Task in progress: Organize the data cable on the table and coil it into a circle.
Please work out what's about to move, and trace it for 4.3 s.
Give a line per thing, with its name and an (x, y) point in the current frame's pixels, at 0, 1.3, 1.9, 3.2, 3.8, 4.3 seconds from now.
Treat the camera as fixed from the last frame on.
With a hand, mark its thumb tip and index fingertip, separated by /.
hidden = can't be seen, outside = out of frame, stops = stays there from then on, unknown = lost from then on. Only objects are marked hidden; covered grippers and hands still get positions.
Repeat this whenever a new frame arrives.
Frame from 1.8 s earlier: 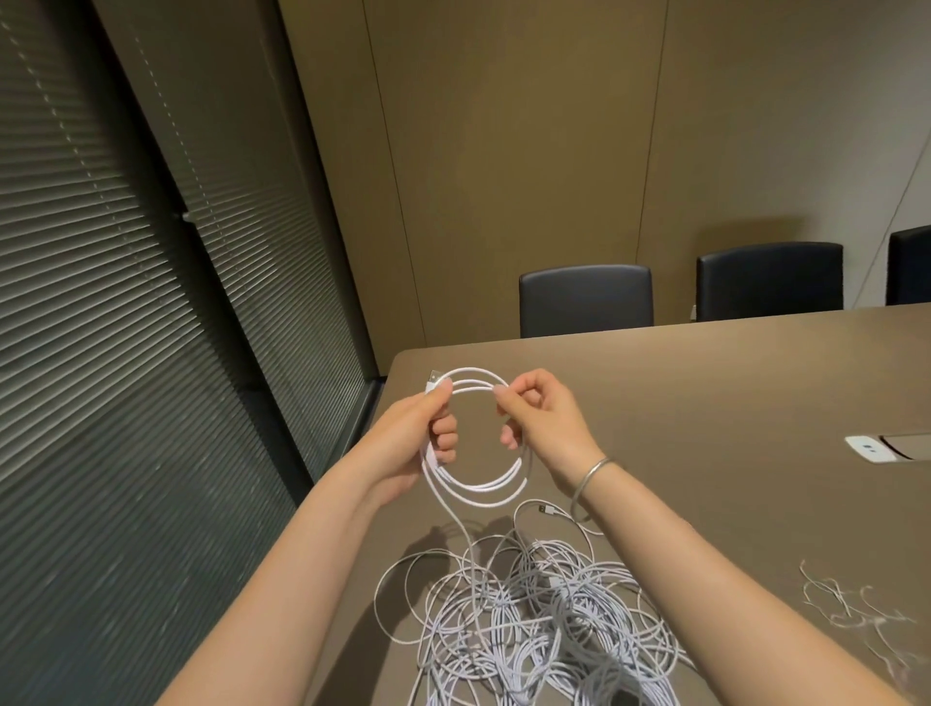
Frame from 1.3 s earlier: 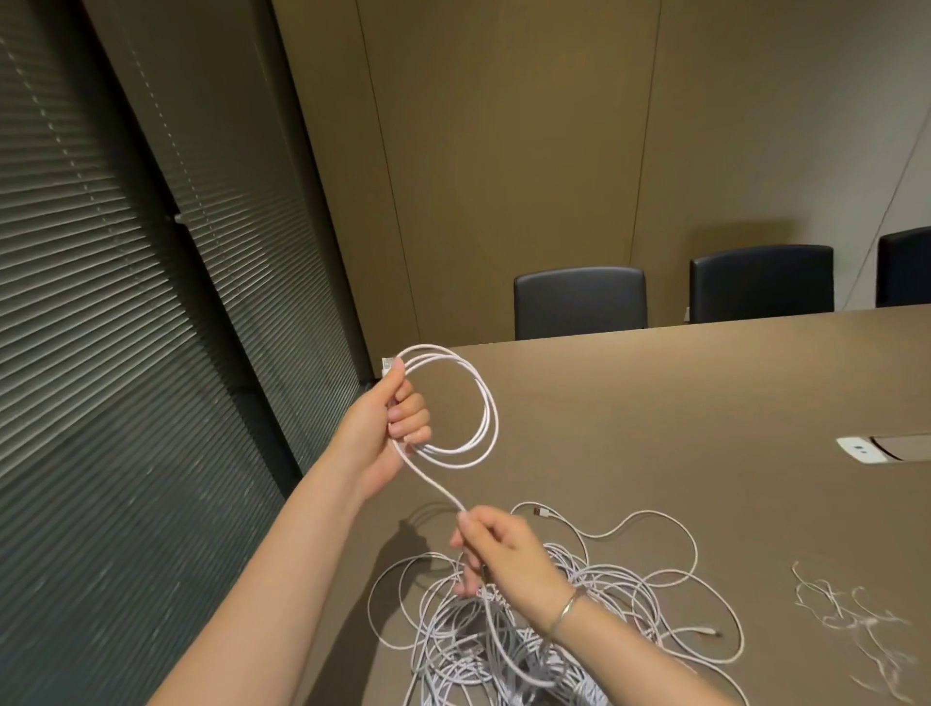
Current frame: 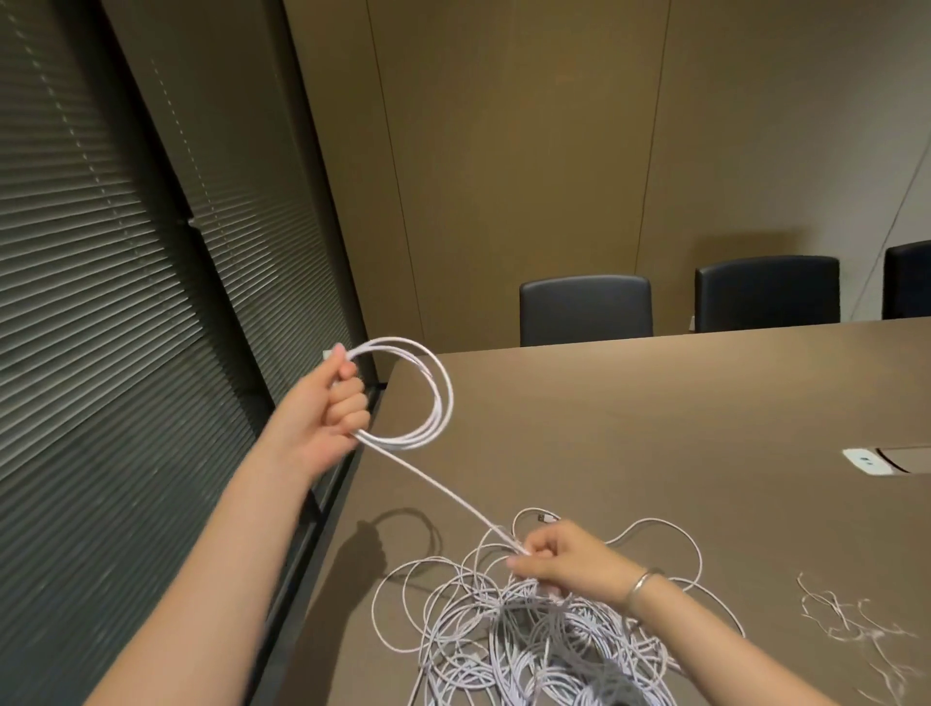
white USB data cable: (399, 395) (445, 407) (454, 416) (474, 415) (428, 362) (301, 333)
left hand: (346, 347)/(345, 376) (390, 353)/(406, 393) (406, 364)/(420, 400) (427, 368)/(451, 394) (371, 315)/(384, 341) (234, 294)/(253, 317)
right hand: (501, 562)/(535, 575) (418, 436)/(443, 436) (451, 459)/(460, 468) (519, 378)/(522, 410) (429, 552)/(441, 556) (545, 484)/(570, 505)

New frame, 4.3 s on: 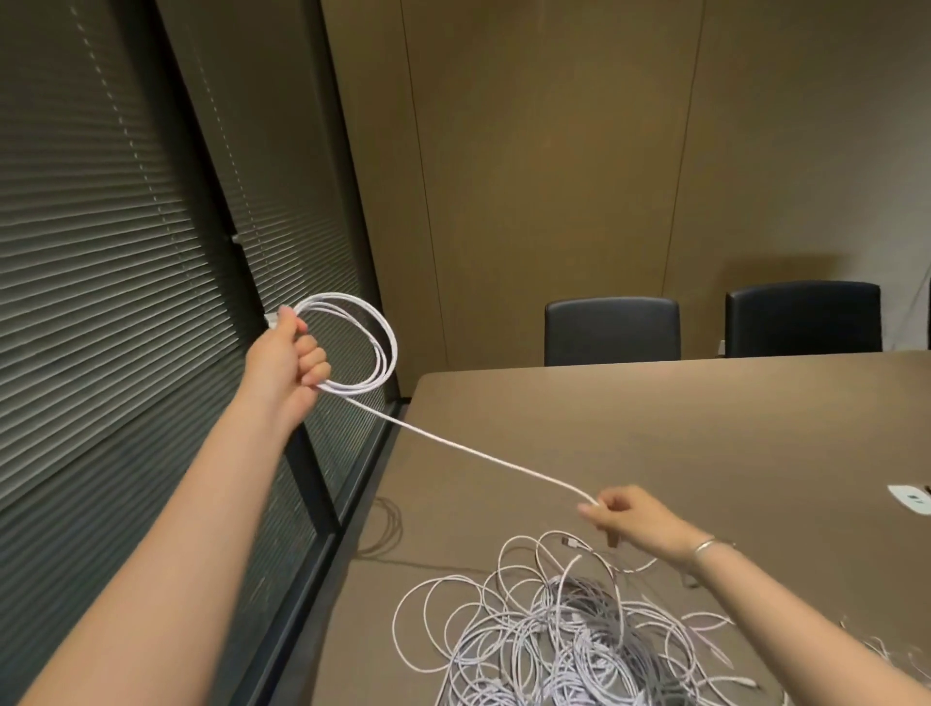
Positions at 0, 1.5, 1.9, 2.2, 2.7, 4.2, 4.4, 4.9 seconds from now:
white USB data cable: (343, 346) (458, 364) (375, 329) (389, 350) (434, 382) (358, 333) (356, 335) (448, 344)
left hand: (283, 308)/(300, 331) (398, 320)/(396, 359) (313, 291)/(313, 321) (333, 302)/(333, 335) (405, 332)/(395, 366) (301, 299)/(304, 331) (300, 296)/(301, 331) (398, 296)/(382, 337)
right hand: (575, 505)/(601, 528) (483, 483)/(494, 492) (575, 510)/(586, 525) (584, 453)/(573, 484) (493, 423)/(477, 444) (609, 512)/(607, 526) (585, 558)/(591, 518) (456, 515)/(476, 439)

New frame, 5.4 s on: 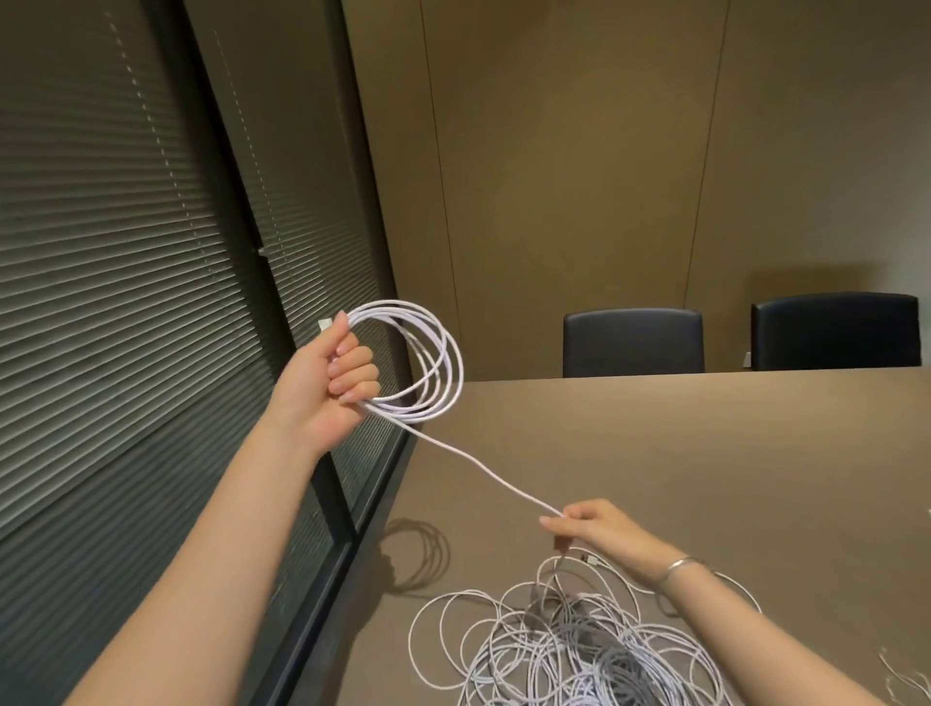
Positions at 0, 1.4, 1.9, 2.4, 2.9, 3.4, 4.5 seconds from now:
white USB data cable: (403, 362) (487, 394) (516, 418) (511, 433) (486, 379) (401, 392) (476, 374)
left hand: (349, 315)/(336, 353) (437, 352)/(452, 380) (473, 357)/(487, 396) (472, 374)/(482, 417) (437, 326)/(429, 372) (363, 336)/(347, 379) (422, 322)/(423, 365)
right hand: (534, 522)/(559, 549) (485, 430)/(506, 435) (531, 412)/(521, 412) (545, 383)/(559, 427) (474, 546)/(491, 557) (605, 451)/(599, 466) (485, 457)/(503, 448)

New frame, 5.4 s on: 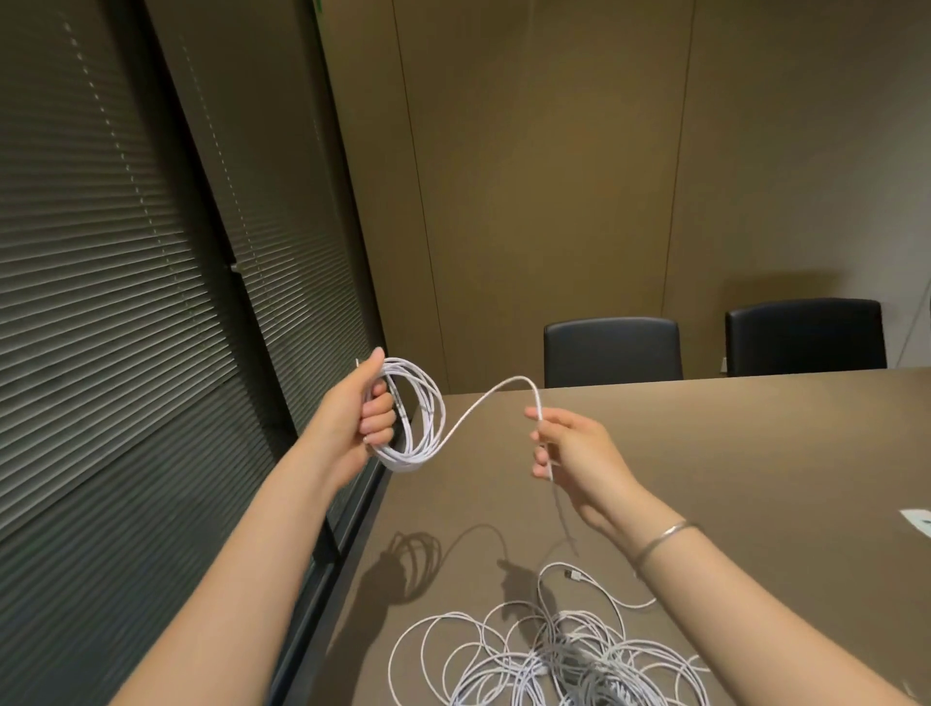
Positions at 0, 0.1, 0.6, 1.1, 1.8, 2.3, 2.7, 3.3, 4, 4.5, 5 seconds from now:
white USB data cable: (406, 413) (422, 415) (461, 407) (411, 381) (441, 446) (481, 428) (426, 380) (409, 425) (472, 436) (435, 377) (394, 428)
left hand: (382, 351)/(372, 391) (400, 355)/(388, 395) (443, 370)/(426, 406) (358, 328)/(352, 364) (452, 389)/(439, 421) (471, 380)/(485, 424) (369, 330)/(379, 365) (397, 351)/(380, 385) (484, 381)/(480, 420) (379, 325)/(385, 360) (391, 359)/(365, 389)
right hand: (542, 433)/(522, 415) (504, 424)/(488, 402) (430, 447)/(437, 444) (504, 505)/(541, 535) (539, 407)/(521, 412) (464, 426)/(460, 436) (479, 491)/(474, 515) (560, 460)/(581, 482) (456, 429)/(440, 425) (473, 516)/(460, 535) (565, 486)/(583, 504)

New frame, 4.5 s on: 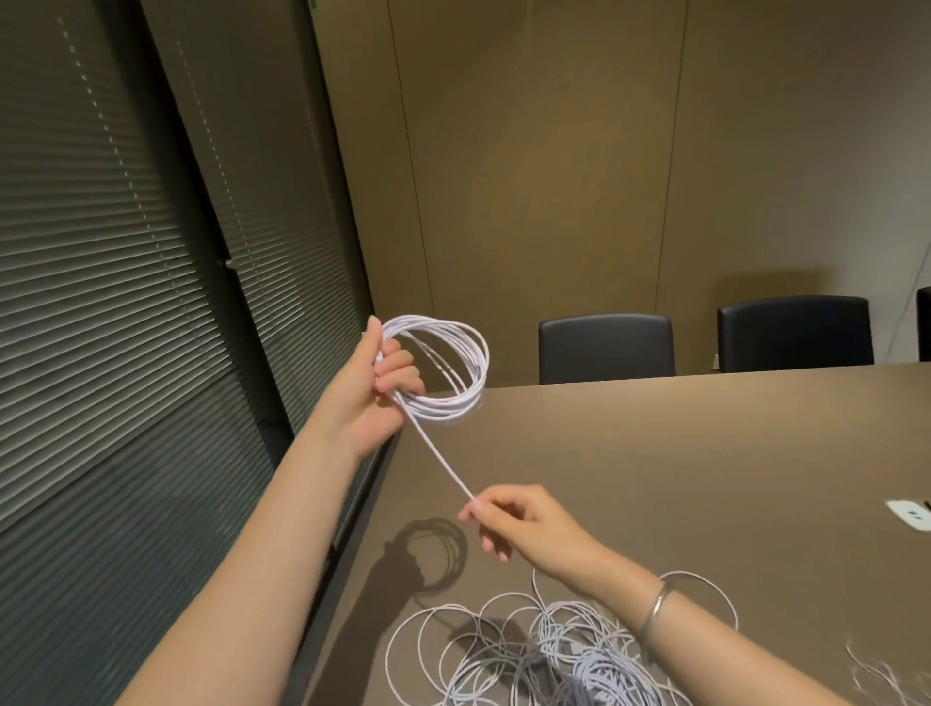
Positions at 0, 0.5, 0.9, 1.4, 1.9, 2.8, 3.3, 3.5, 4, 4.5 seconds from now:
white USB data cable: (433, 368) (393, 419) (455, 450) (475, 404) (413, 390) (472, 453) (464, 401) (445, 400) (441, 469) (487, 468)
left hand: (378, 317)/(384, 352) (390, 350)/(365, 380) (464, 379)/(451, 421) (442, 356)/(444, 395) (368, 325)/(372, 359) (467, 368)/(485, 430) (424, 346)/(438, 373) (412, 339)/(417, 365) (465, 405)/(445, 428) (480, 372)/(504, 429)
right hand: (470, 504)/(458, 523) (560, 477)/(578, 493) (500, 406)/(481, 399) (449, 448)/(470, 445) (530, 521)/(551, 535) (479, 427)/(456, 423) (461, 463)/(470, 468) (494, 523)/(488, 546) (559, 438)/(568, 459) (489, 433)/(470, 410)

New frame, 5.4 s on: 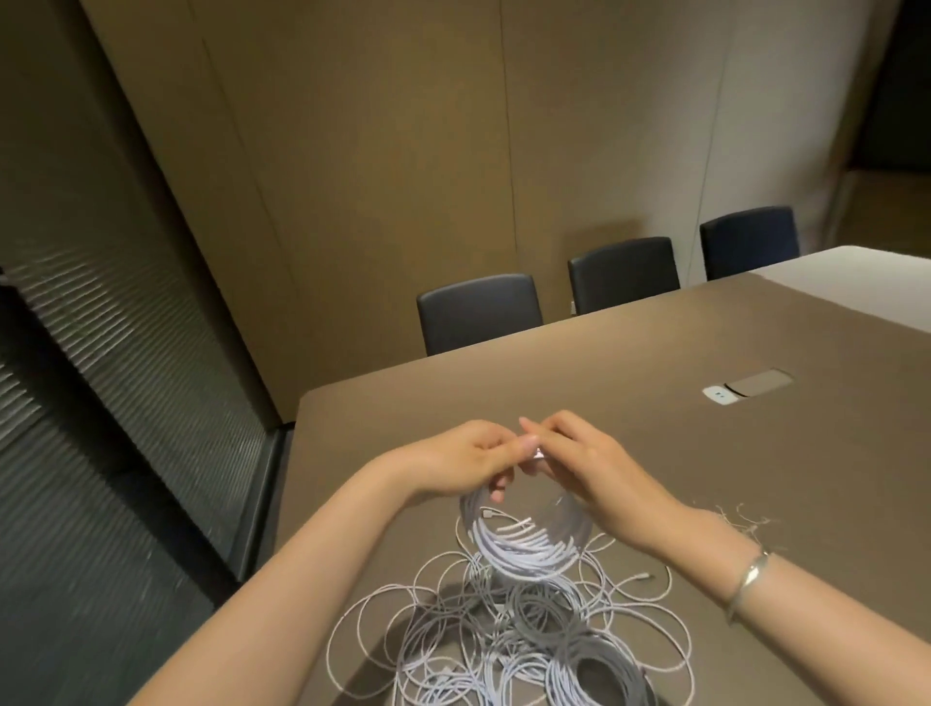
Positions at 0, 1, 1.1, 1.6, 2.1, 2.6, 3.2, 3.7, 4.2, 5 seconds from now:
white USB data cable: (525, 521) (701, 562) (714, 572) (737, 584) (741, 589) (735, 577) (764, 583) (767, 576) (769, 568) (779, 580)
thin white twist tie: hidden hidden (785, 538) (760, 574) (736, 534) (760, 506) (750, 530) (756, 519) (755, 511) (767, 522)
left hand: (537, 438)/(531, 479) (692, 494)/(686, 527) (700, 505)/(698, 539) (709, 523)/(722, 555) (703, 526)/(721, 557) (694, 518)/(714, 547) (729, 514)/(746, 548) (743, 523)/(763, 546) (750, 512)/(749, 515) (773, 533)/(775, 537)
right hand: (536, 455)/(512, 423) (772, 520)/(759, 512) (791, 548)/(786, 557) (766, 581)/(758, 573) (747, 533)/(740, 539) (757, 514)/(757, 497) (757, 536)/(747, 536) (761, 529)/(753, 521) (772, 510)/(771, 519) (767, 518)/(781, 517)

